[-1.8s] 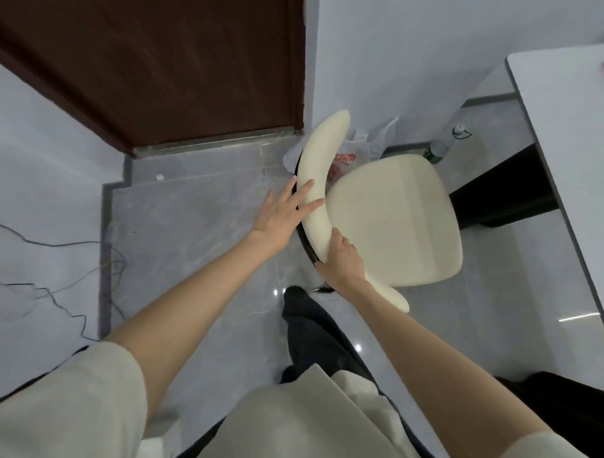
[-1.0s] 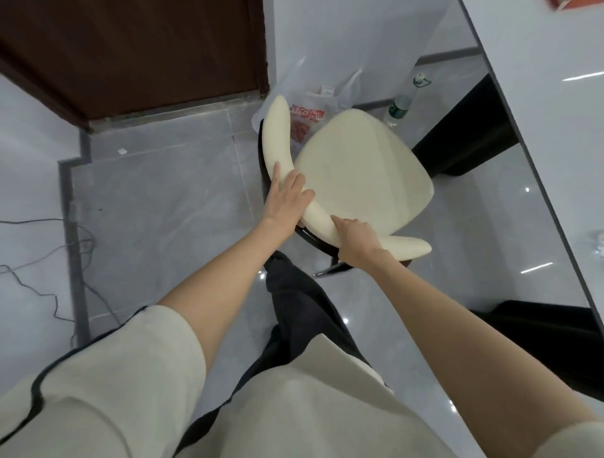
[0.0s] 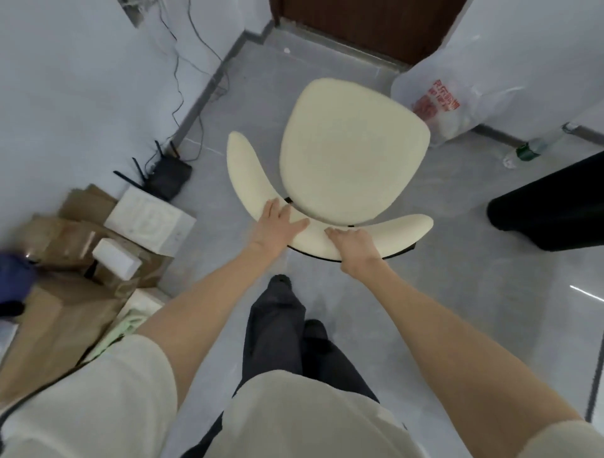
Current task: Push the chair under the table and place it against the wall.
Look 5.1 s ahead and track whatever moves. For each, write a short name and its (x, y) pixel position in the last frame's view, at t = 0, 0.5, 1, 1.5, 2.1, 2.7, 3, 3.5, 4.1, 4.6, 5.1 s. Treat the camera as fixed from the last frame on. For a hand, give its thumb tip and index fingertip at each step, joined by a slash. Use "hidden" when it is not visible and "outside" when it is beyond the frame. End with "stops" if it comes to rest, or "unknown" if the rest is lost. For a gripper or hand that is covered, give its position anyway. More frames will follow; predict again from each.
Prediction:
cream padded chair with black legs: (344, 170) (315, 303) outside outside outside outside outside outside outside hidden hidden
left hand: (287, 230)/(308, 212) (264, 365)/(287, 335) outside outside outside outside outside outside outside outside unknown
right hand: (347, 255)/(328, 226) (338, 378)/(313, 343) outside outside outside outside outside outside outside outside unknown

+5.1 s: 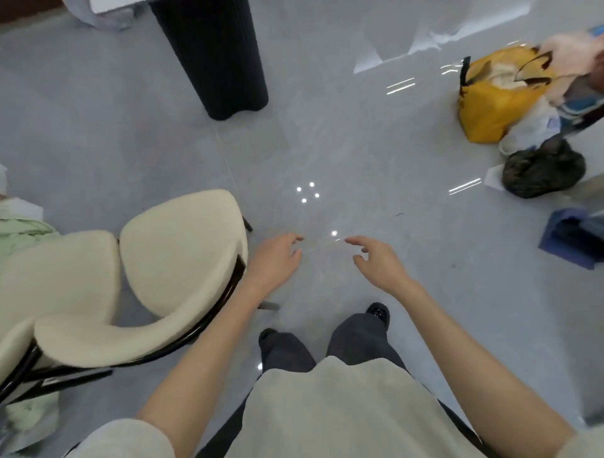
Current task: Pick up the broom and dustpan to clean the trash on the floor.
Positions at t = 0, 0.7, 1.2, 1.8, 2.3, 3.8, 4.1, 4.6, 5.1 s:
blue broom with white handle: hidden outside outside outside outside outside outside (594, 169) (459, 127)
blue long-handled dustpan: (572, 238) (572, 238) (572, 238) (572, 238) outside outside outside outside (534, 86)
left hand: (300, 245)/(302, 232) (595, 195)/(592, 190) outside outside outside outside outside outside (513, 76)/(513, 95)
right hand: (357, 254)/(347, 237) outside outside outside outside outside outside outside (566, 64)/(568, 56)

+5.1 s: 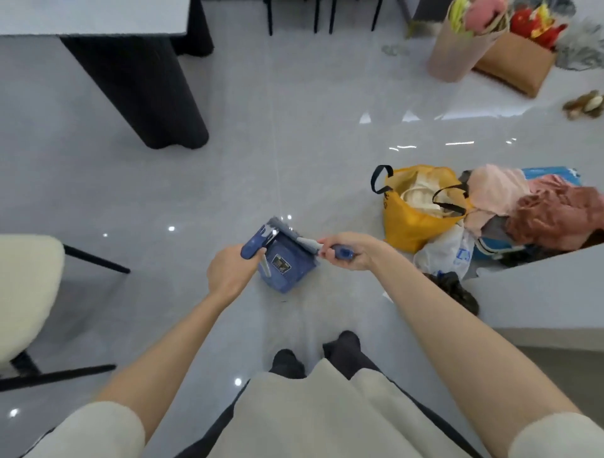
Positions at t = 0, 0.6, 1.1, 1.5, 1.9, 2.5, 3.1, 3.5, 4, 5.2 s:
blue broom with white handle: (310, 245) (293, 122) (299, 65) (298, 31) (292, 13) (284, 11) (284, 54) (274, 49) (251, 49) (314, 35)
blue long-handled dustpan: (282, 263) (257, 184) (270, 129) (274, 103) (267, 87) (256, 81) (265, 117) (266, 134) (256, 133) (271, 113)
left hand: (261, 247)/(250, 269) (231, 110)/(229, 125) (246, 15)/(244, 30) outside outside outside outside outside outside/(249, 0) outside
right hand: (323, 250)/(319, 245) (302, 102)/(299, 88) (308, 19)/(308, 17) outside outside outside outside outside (264, 1)/outside outside

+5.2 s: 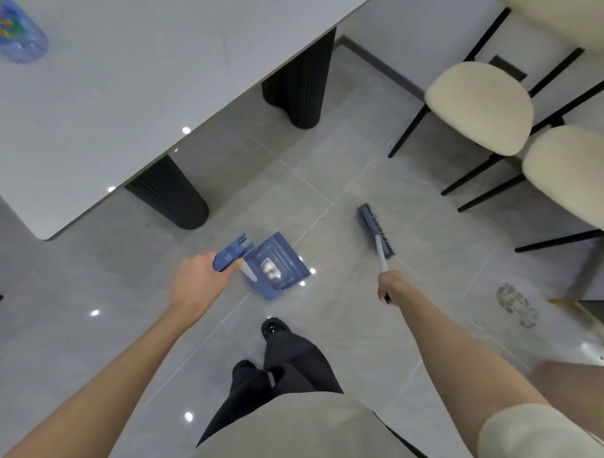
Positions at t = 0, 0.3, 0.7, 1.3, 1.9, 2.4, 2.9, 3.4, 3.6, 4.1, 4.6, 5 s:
blue broom with white handle: (381, 255) (350, 266) (279, 301) (320, 363) (222, 338) (178, 296) (166, 312) (163, 321) (123, 345) (147, 352) (198, 318) (225, 261)
blue long-handled dustpan: (273, 268) (271, 275) (211, 316) (173, 368) (136, 397) (94, 409) (88, 419) (99, 429) (86, 448) outside (110, 420) (124, 391)
left hand: (238, 256)/(219, 278) (230, 266)/(210, 286) (173, 310)/(148, 333) (132, 363)/(99, 397) (95, 405)/(68, 446) (56, 427)/outside (42, 439)/outside (49, 440)/outside outside outside (82, 418)/(60, 456) (99, 393)/(74, 429)
right hand: (386, 283)/(386, 287) (353, 298)/(346, 304) (309, 329)/(303, 327) (328, 386)/(317, 384) (240, 365)/(230, 365) (202, 328)/(209, 325) (211, 322)/(215, 316) (220, 317)/(218, 327) (179, 335)/(177, 345) (189, 348)/(198, 341) (236, 311)/(239, 300) (250, 287)/(256, 271)

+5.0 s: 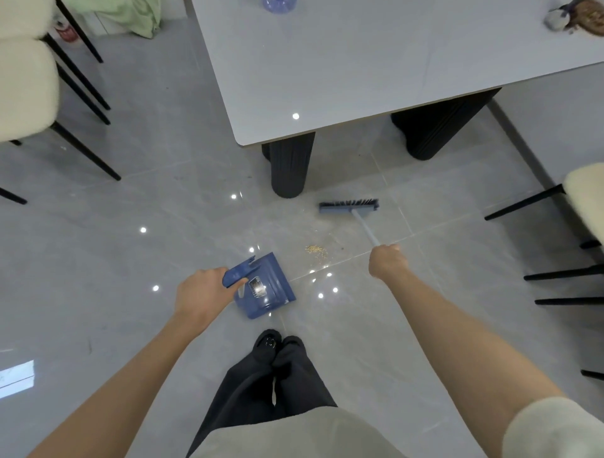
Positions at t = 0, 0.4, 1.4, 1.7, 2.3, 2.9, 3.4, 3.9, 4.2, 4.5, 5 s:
blue broom with white handle: (366, 229) (360, 251) (348, 291) (305, 342) (265, 346) (223, 372) (291, 268) (316, 222) (277, 250) (204, 299) (127, 351)
blue long-handled dustpan: (261, 287) (268, 282) (251, 322) (236, 337) (183, 382) (165, 394) (183, 319) (214, 263) (192, 288) (135, 341) (88, 382)
left hand: (242, 278)/(223, 294) (250, 273)/(234, 286) (225, 302)/(207, 322) (205, 316)/(188, 334) (156, 361)/(139, 384) (136, 380)/(120, 407) (156, 314)/(142, 340) (186, 262)/(172, 283) (161, 287)/(144, 313) (93, 333)/(82, 363) (44, 368)/(39, 393)
right hand: (382, 259)/(385, 250) (375, 283)/(380, 281) (369, 325)/(369, 323) (336, 378)/(337, 387) (286, 389)/(291, 385) (262, 400)/(263, 422) (297, 307)/(301, 306) (335, 248)/(333, 255) (302, 282)/(299, 292) (230, 329)/(227, 335) (183, 358)/(174, 370)

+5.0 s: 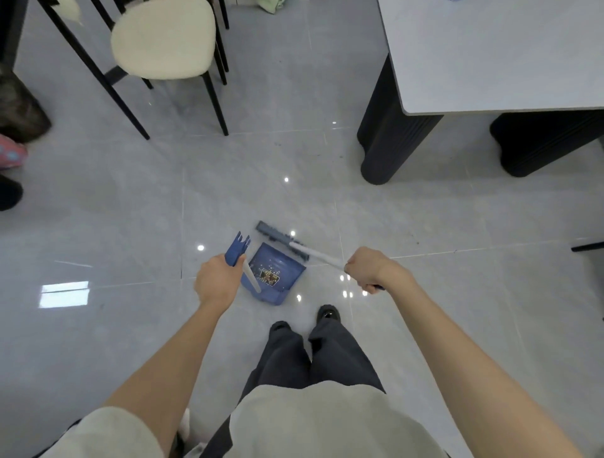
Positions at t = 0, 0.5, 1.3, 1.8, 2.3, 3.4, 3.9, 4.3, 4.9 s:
blue broom with white handle: (317, 255) (314, 276) (325, 193) (322, 94) outside outside outside outside outside
blue long-handled dustpan: (270, 275) (260, 285) (255, 222) (263, 103) outside outside outside outside outside
left hand: (242, 254)/(236, 272) (228, 267)/(221, 287) (215, 211)/(204, 235) (224, 89)/(212, 109) outside outside outside outside outside
right hand: (362, 272)/(360, 278) (358, 292)/(346, 293) (351, 219)/(349, 226) (345, 120)/(341, 121) (330, 11)/(325, 16) outside outside outside outside

